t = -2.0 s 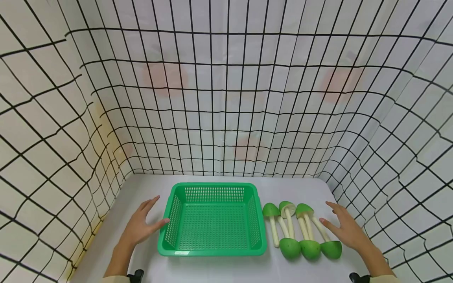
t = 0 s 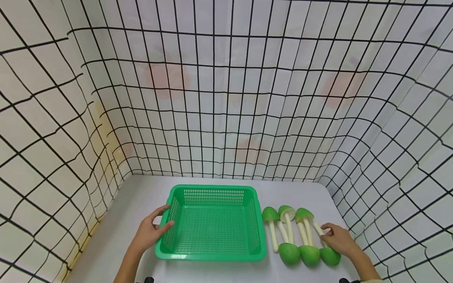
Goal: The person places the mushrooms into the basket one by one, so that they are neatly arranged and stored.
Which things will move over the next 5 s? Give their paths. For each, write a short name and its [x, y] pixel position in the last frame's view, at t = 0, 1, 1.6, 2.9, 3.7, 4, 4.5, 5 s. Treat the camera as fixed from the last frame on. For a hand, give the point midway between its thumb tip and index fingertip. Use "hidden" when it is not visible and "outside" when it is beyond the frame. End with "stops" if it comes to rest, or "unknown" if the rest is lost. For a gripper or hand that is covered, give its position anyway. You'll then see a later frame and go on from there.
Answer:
green-capped mushroom with white stem: [326, 248] [327, 243] [322, 237] [289, 219] [268, 216] [261, 214] [247, 213] [235, 214]
right hand: [323, 232] [327, 227] [323, 220] [291, 203] [271, 200] [264, 199] [250, 198] [238, 199]

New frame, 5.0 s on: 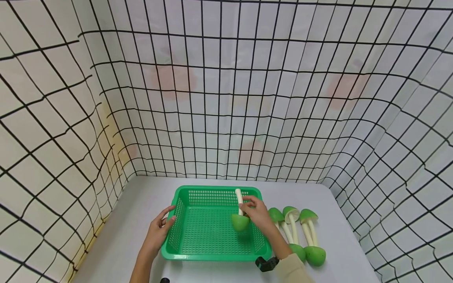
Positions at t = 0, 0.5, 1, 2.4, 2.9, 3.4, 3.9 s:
green-capped mushroom with white stem: [240, 215] [228, 217] [217, 220] [196, 229] [190, 234] stops
right hand: [243, 200] [232, 202] [221, 206] [200, 216] [194, 220] stops

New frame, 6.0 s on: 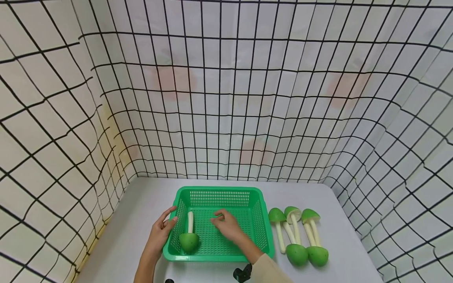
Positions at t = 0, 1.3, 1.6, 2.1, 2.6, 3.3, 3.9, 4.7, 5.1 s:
right hand: [216, 216] [240, 211] [251, 210] [271, 211] [287, 213] [308, 216] [319, 221] [326, 226] [321, 229]

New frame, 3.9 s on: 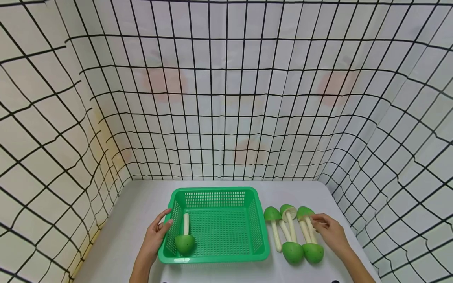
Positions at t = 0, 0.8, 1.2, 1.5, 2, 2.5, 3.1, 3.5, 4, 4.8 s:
green-capped mushroom with white stem: [308, 221] [308, 221] [308, 221] [308, 221] [309, 219] [310, 218] [311, 213] [307, 208] [297, 205] [275, 198]
right hand: [314, 218] [321, 223] [316, 226] [314, 228] [315, 229] [315, 227] [316, 221] [310, 216] [300, 211] [279, 205]

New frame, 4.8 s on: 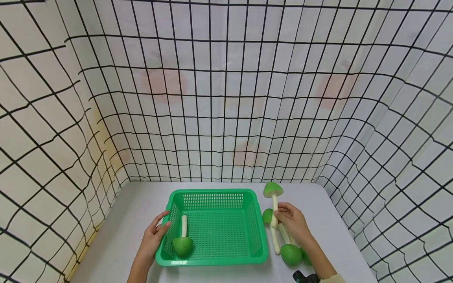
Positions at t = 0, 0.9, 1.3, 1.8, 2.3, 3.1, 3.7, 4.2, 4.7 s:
green-capped mushroom with white stem: [275, 200] [252, 201] [244, 202] [236, 204] [227, 205] [215, 208] [208, 209] [200, 213] [196, 218]
right hand: [277, 207] [255, 209] [247, 209] [240, 211] [229, 212] [217, 215] [211, 217] [204, 220] [199, 224]

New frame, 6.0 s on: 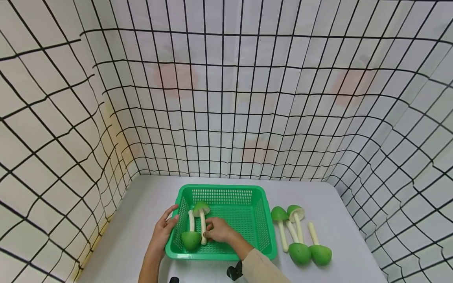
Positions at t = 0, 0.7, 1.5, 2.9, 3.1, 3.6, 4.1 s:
right hand: [207, 227] [215, 220] [226, 217] [262, 207] [267, 207] [280, 207] [292, 210]

